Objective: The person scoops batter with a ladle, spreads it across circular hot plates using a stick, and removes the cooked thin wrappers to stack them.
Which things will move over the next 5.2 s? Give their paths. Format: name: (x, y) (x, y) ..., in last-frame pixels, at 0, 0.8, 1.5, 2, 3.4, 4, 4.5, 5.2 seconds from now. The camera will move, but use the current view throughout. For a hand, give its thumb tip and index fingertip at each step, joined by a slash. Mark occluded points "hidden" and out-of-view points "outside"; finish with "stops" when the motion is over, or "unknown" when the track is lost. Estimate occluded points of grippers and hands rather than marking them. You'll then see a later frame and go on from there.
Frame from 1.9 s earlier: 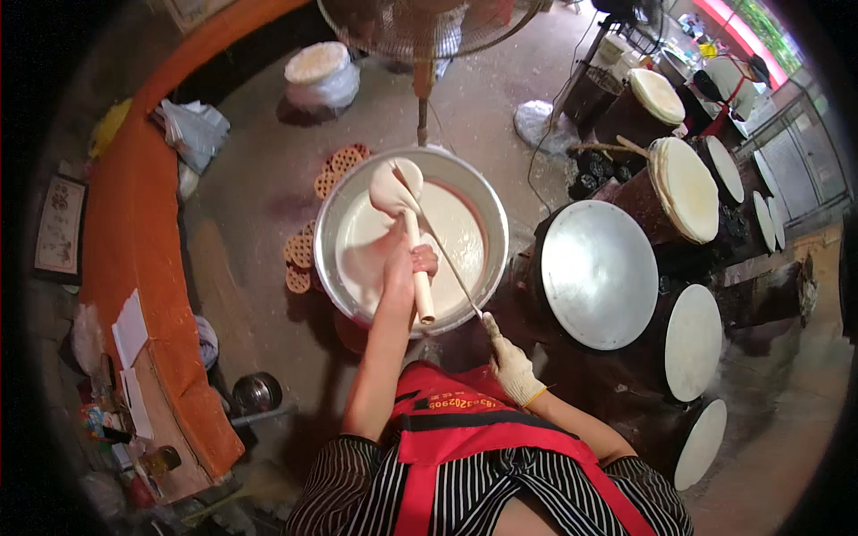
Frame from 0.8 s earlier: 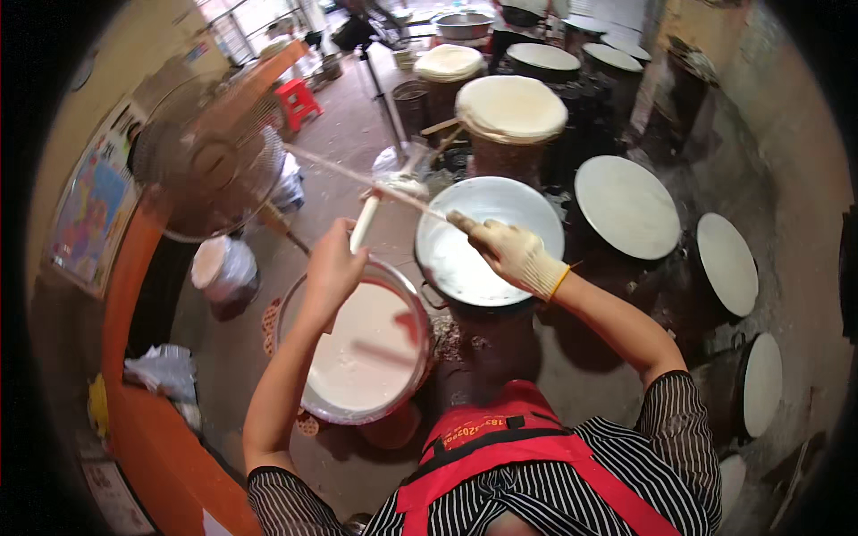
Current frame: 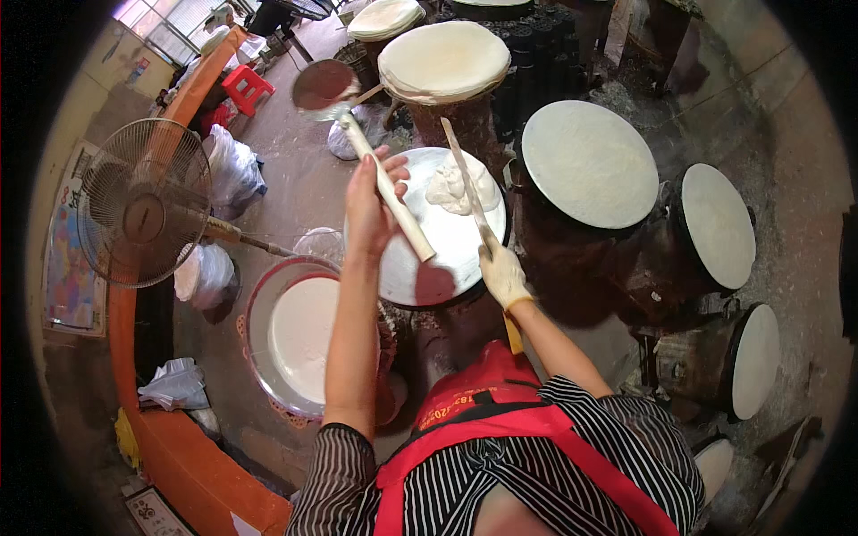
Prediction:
metal ladle with white handle: (371, 163) (326, 367) (351, 384) (367, 387) (336, 396) (322, 436) (336, 426) (387, 401)
long wooden spreading stick: (480, 225) (463, 248) (486, 230) (458, 218) (465, 293) (403, 304) (415, 316) (498, 238)
left hand: (367, 153)/(390, 149) (343, 370)/(343, 370) (369, 381)/(371, 383) (385, 381)/(387, 386) (351, 402)/(355, 395) (339, 440)/(342, 431) (352, 432)/(356, 423) (409, 408)/(412, 400)
right hand: (485, 250)/(489, 232) (469, 256)/(469, 243) (492, 238)/(492, 225) (498, 229)/(484, 221) (465, 352)/(465, 327) (402, 317)/(407, 306) (424, 337)/(421, 325) (512, 259)/(508, 248)

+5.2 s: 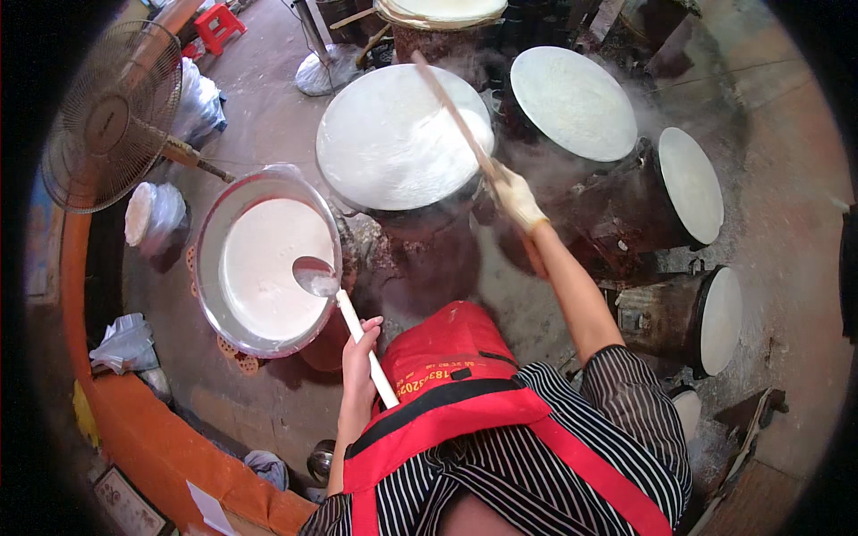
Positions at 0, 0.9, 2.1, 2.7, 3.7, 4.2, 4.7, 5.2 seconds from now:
metal ladle with white handle: (353, 322) (362, 290) (312, 274) (454, 340) (658, 414) (669, 438) (690, 450) (701, 453)
long wooden spreading stick: (480, 155) (452, 185) (413, 234) (562, 375) (614, 466) outside outside outside
thin round cooked wrapper: hidden hidden hidden (551, 508) (551, 508) outside outside (618, 529)
left hand: (378, 330)/(380, 321) (374, 298)/(375, 299) (323, 269)/(320, 276) (429, 332)/(444, 350) (662, 412)/(654, 421) (671, 439)/(662, 442) (693, 449)/(683, 453) (703, 454)/(695, 454)
right hand: (494, 176)/(488, 168) (462, 200)/(461, 186) (442, 275)/(442, 254) (534, 388)/(542, 391) (588, 470)/(588, 482) outside outside outside

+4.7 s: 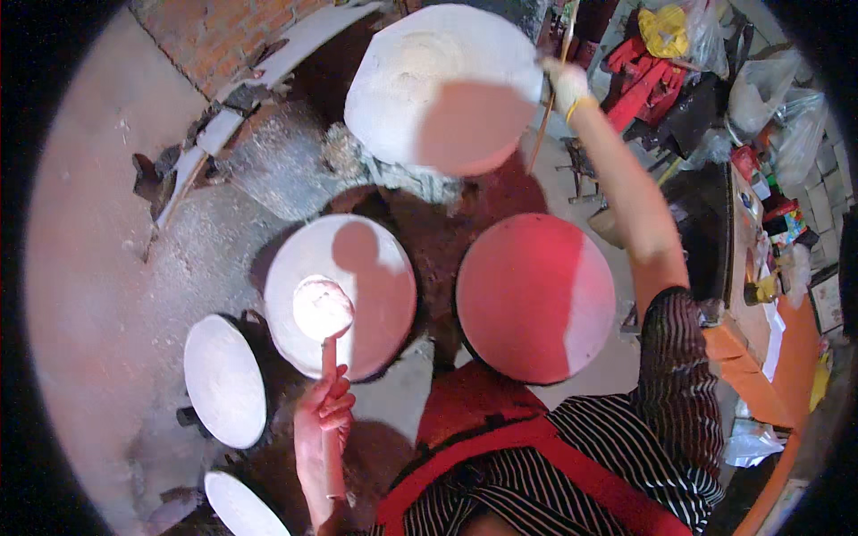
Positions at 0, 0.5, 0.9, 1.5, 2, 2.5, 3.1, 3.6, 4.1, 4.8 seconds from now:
metal ladle with white handle: (330, 375) (296, 313) (422, 361) (578, 300) (517, 291) (477, 448) (479, 480) (521, 481) (548, 488) (541, 498)
long wooden spreading stick: (558, 80) (524, 148) (578, 196) (615, 312) (590, 305) (573, 310) (569, 318) (560, 295) (566, 291) (601, 326)
thin round cooked wrapper: (445, 91) (446, 125) (455, 121) stops
left hand: (325, 376)/(343, 370) (294, 319)/(308, 314) (420, 370)/(433, 355) (585, 308)/(577, 302) (530, 304)/(521, 296) (490, 442)/(490, 450) (488, 470)/(488, 469) (523, 472)/(525, 473) (557, 482)/(548, 472) (542, 490)/(538, 481)
right hand: (537, 57)/(541, 71) (512, 142)/(512, 143) (593, 229)/(579, 231) (637, 365)/(629, 355) (600, 322)/(592, 309) (581, 315)/(572, 307) (570, 324)/(561, 314) (564, 311)/(556, 295) (584, 299)/(571, 290) (630, 334)/(615, 328)

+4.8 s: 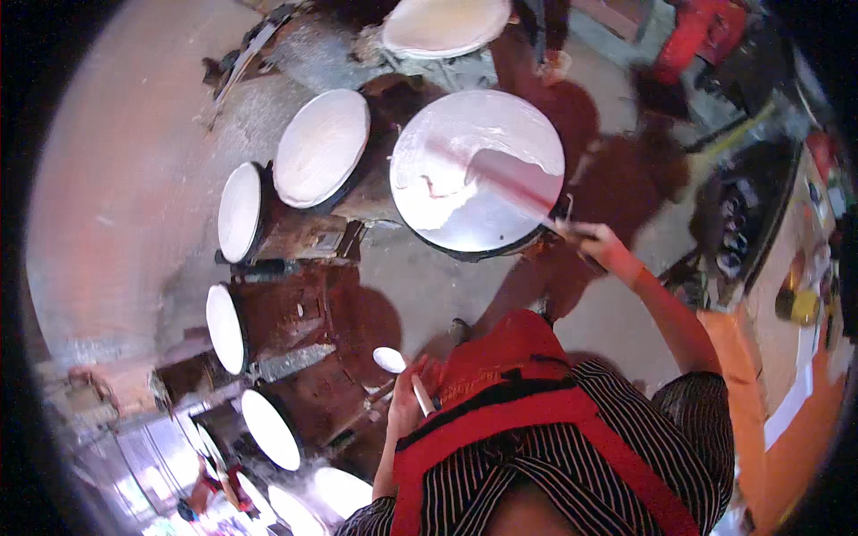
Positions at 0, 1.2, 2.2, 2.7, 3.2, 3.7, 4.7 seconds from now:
metal ladle with white handle: (413, 381) (347, 374) (409, 339) (395, 330) (387, 321) (400, 321) (369, 288)
long wooden spreading stick: (539, 217) (486, 256) (534, 232) (521, 200) (507, 225) (541, 224) (483, 280)
left hand: (417, 372)/(421, 362) (353, 375)/(363, 368) (421, 341)/(428, 333) (413, 330)/(414, 328) (392, 325)/(397, 323) (406, 334)/(411, 326) (374, 277)/(386, 277)
right hand: (577, 243)/(560, 228) (480, 252)/(487, 241) (539, 251)/(531, 237) (523, 217)/(526, 205) (506, 244)/(509, 229) (535, 231)/(540, 219) (505, 311)/(513, 285)

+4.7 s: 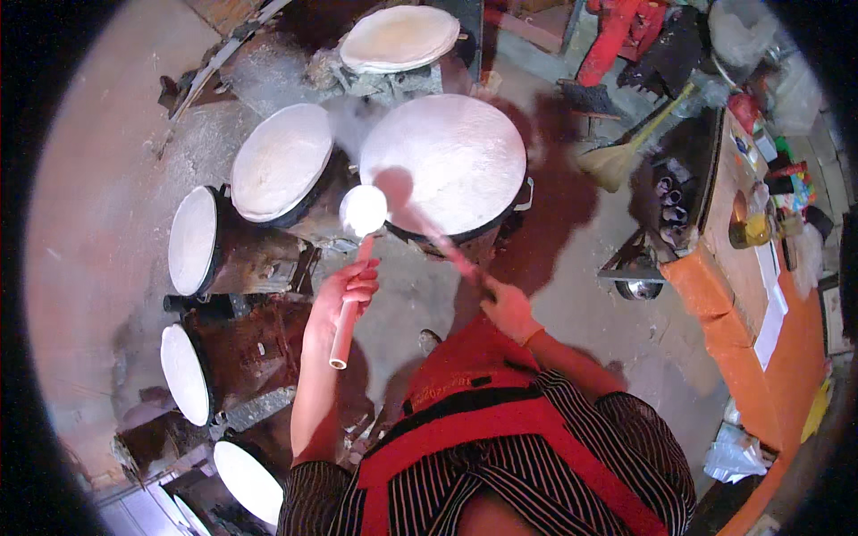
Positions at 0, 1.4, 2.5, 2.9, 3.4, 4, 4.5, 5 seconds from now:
metal ladle with white handle: (357, 275) (241, 311) (367, 437) (546, 495) (509, 480) outside outside (313, 511)
long wooden spreading stick: (463, 264) (292, 9) (324, 191) (427, 495) (500, 507) outside outside (315, 325)
thin round cooked wrapper: (282, 162) (287, 65) (392, 38) stops
left hand: (362, 261)/(373, 261) (243, 308)/(242, 314) (361, 437)/(356, 423) (537, 493)/(536, 503) (506, 480)/(504, 483) outside outside (316, 520)/(324, 505)
right hand: (490, 290)/(492, 264) (285, 18)/(291, 17) (332, 203)/(324, 201) (424, 463)/(420, 468) (480, 491)/(484, 505) (450, 524)/outside outside (386, 312)/(371, 305)

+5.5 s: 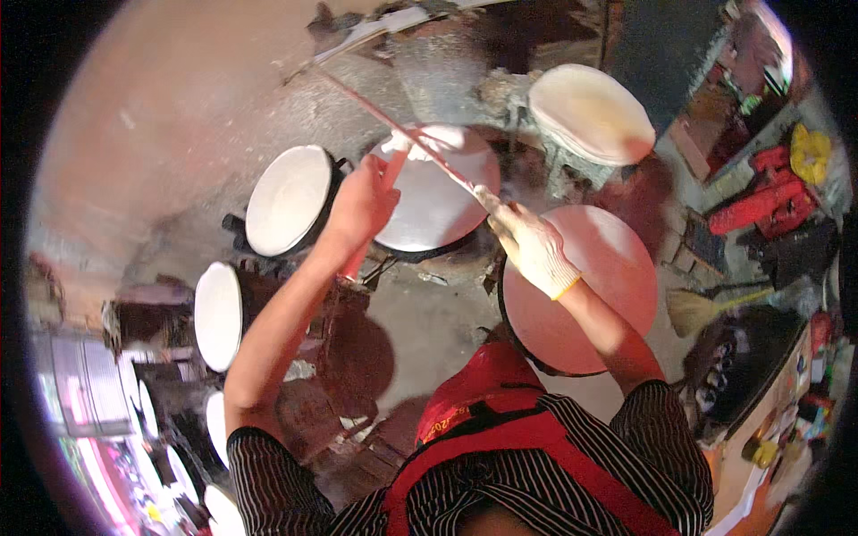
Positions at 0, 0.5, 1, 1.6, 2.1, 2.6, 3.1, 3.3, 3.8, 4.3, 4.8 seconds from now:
metal ladle with white handle: (382, 188) (445, 183) (341, 143) (314, 245) (314, 270) (323, 288) (325, 315) (332, 337) (327, 304) (290, 343) (278, 362)
long wooden spreading stick: (449, 172) (495, 223) (460, 242) (457, 233) (433, 203) (435, 202) (438, 201) (462, 178) (483, 227) (387, 249) (392, 249)
left hand: (394, 193)/(382, 171) (452, 179)/(447, 181) (351, 150)/(346, 157) (326, 252)/(326, 256) (330, 275)/(328, 283) (340, 292)/(341, 291) (346, 322)/(347, 316) (352, 344)/(354, 339) (341, 316)/(348, 308) (302, 355)/(311, 350) (289, 373)/(298, 365)
right hand: (501, 230)/(485, 197) (491, 263)/(500, 246) (459, 247)/(463, 237) (452, 233)/(454, 226) (441, 226)/(441, 223) (451, 224)/(441, 206) (465, 217)/(456, 210) (473, 191)/(466, 185) (487, 251)/(488, 239) (387, 270)/(394, 257) (386, 260)/(392, 256)

